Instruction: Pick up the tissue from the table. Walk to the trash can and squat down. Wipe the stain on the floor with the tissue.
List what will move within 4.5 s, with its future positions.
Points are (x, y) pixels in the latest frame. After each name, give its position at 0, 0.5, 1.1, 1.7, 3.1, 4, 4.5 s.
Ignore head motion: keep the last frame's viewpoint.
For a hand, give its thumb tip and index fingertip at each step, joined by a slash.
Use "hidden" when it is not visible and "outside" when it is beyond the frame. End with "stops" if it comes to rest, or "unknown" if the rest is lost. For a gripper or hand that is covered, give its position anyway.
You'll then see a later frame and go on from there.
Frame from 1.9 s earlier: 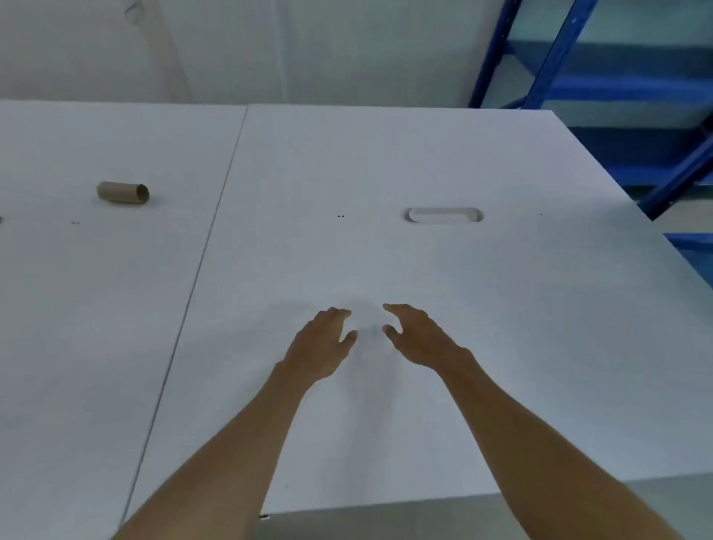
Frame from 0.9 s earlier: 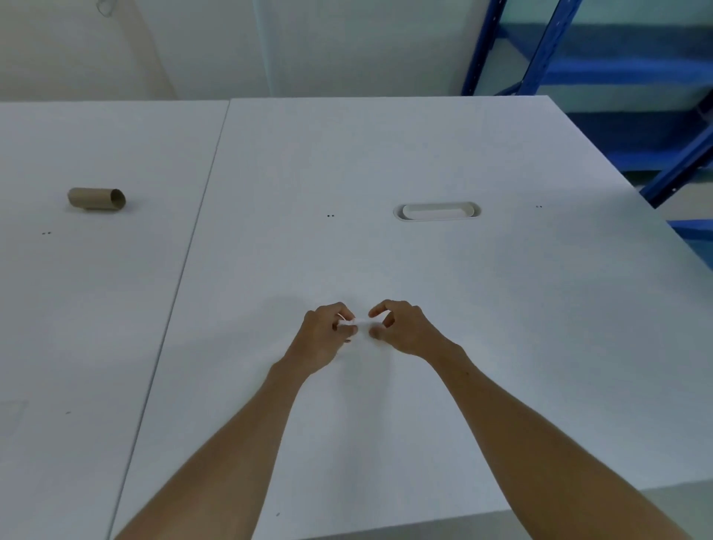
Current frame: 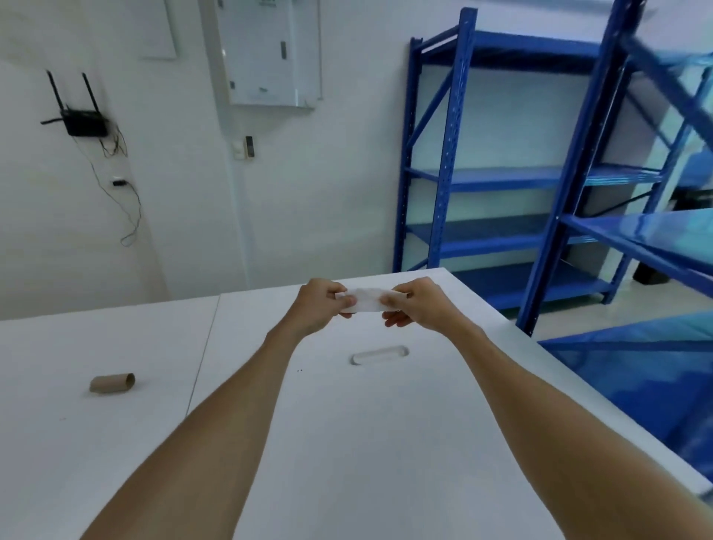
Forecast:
white tissue: (367, 299) (482, 322) outside outside outside outside outside
left hand: (354, 301)/(350, 308) (465, 317)/(465, 319) outside outside outside outside outside
right hand: (384, 299)/(385, 308) (502, 316)/(502, 314) outside unknown

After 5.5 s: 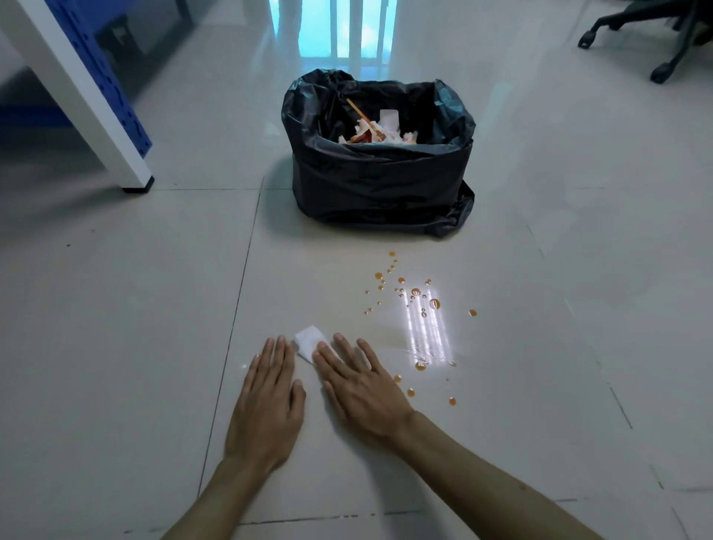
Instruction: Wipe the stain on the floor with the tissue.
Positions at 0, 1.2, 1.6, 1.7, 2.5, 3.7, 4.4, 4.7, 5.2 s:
white tissue: (313, 344) (442, 322) (445, 324) (447, 325) (477, 363) (473, 379) (516, 343) (385, 329) (401, 328)
right hand: (326, 380)/(321, 352) (451, 373)/(439, 333) (467, 358)/(447, 342) (463, 357)/(444, 344) (497, 394)/(487, 391) (439, 417)/(474, 375) (485, 369)/(520, 346) (364, 369)/(389, 335) (398, 368)/(403, 352)

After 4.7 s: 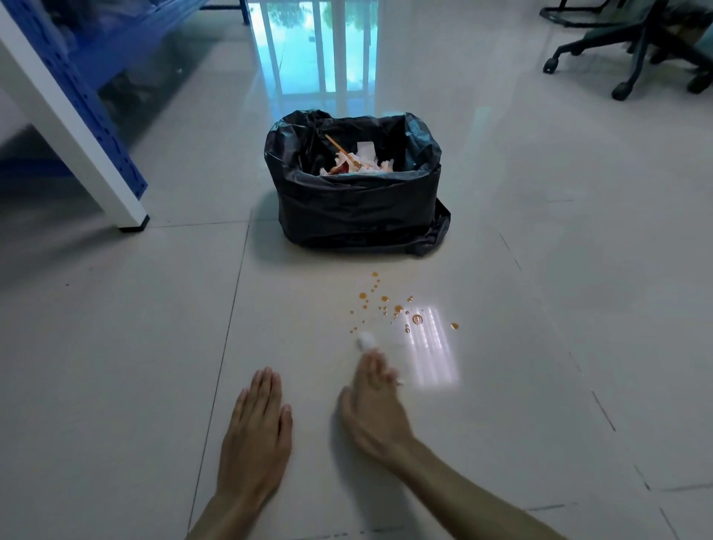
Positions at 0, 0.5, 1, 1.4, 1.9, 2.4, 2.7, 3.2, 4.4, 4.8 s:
white tissue: (368, 344) (384, 342) (457, 303) (319, 308) (460, 312) (424, 317) (424, 321) (373, 300) (389, 325) (402, 287)
left hand: (283, 408)/(273, 376) (280, 391)/(271, 368) (291, 344)/(266, 320) (285, 346)/(265, 323) stops
right hand: (350, 385)/(374, 350) (381, 381)/(389, 367) (423, 327)/(460, 309) (294, 350)/(324, 316) (437, 340)/(465, 320) (370, 318)/(392, 290) (406, 335)/(429, 316) (334, 329)/(358, 310) (375, 355)/(390, 333) (380, 292)/(415, 277)

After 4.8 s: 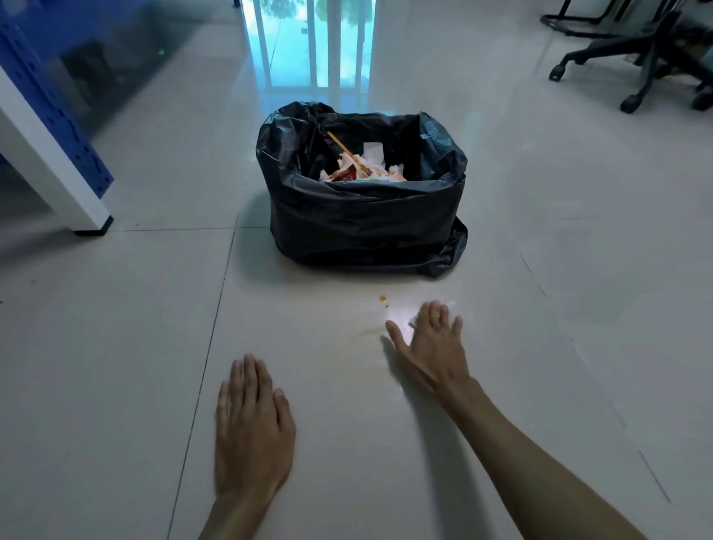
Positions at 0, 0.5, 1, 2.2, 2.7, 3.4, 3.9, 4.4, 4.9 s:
white tissue: (418, 320) (360, 370) hidden (469, 318) (286, 336) (418, 353) (516, 366) (390, 401) (277, 421)
left hand: (275, 392)/(253, 361) (276, 392)/(254, 360) (274, 398)/(255, 367) (279, 402)/(255, 364) (276, 403)/(256, 365) (262, 411)/(254, 364) stops
right hand: (391, 324)/(429, 304) (347, 399)/(360, 366) (322, 356)/(350, 328) (465, 339)/(467, 322) (282, 368)/(281, 344) (371, 368)/(377, 358) (515, 385)/(513, 384) (396, 439)/(383, 415) (265, 478)/(275, 432)

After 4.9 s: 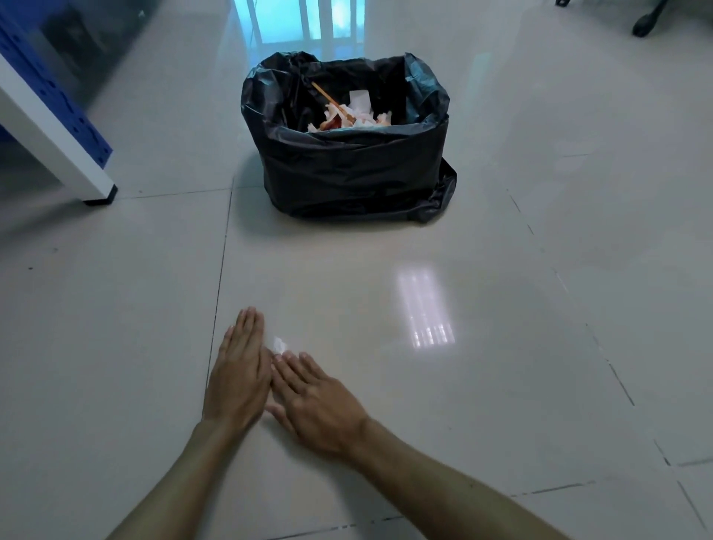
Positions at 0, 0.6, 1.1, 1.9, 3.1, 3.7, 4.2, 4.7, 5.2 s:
white tissue: (278, 349) (448, 321) (437, 348) (536, 380) (310, 339) (370, 298) (412, 270) (376, 301) (373, 302)
left hand: (263, 347)/(256, 313) (277, 382)/(263, 344) (275, 387)/(265, 346) (288, 409)/(283, 365) (280, 371)/(278, 343) (290, 333)/(273, 302) (281, 337)/(274, 305) stops
right hand: (272, 395)/(280, 362) (435, 363)/(444, 341) (449, 379)/(440, 360) (543, 414)/(532, 388) (316, 383)/(314, 362) (416, 278)/(425, 263) (425, 273)/(427, 249) (367, 335)/(365, 321) (377, 335)/(370, 327)

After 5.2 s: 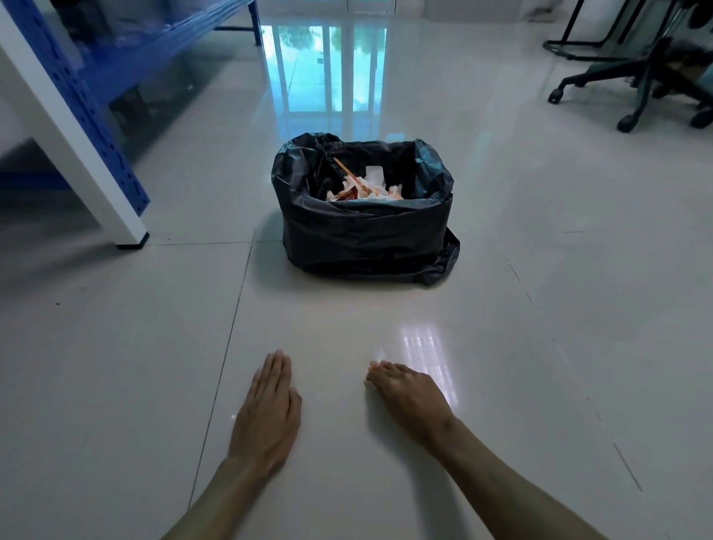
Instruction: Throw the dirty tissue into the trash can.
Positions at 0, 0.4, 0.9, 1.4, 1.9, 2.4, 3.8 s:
white tissue: (378, 361) (378, 359) (379, 357) (378, 360) (411, 214) (385, 243) (385, 243)
trash can with black liner: (364, 209) (364, 209) (364, 209) (363, 225) (358, 265) (356, 270) (348, 208)
left hand: (292, 392)/(283, 353) (333, 295)/(339, 265) (336, 225)/(335, 187) (331, 248)/(331, 214) (329, 293)/(323, 256) (334, 306)/(322, 261) (327, 250)/(310, 194)
right hand: (380, 395)/(374, 386) (373, 385)/(371, 379) (374, 372)/(366, 376) (370, 377)/(373, 379) (420, 208)/(415, 202) (392, 272)/(390, 238) (390, 242)/(392, 198)

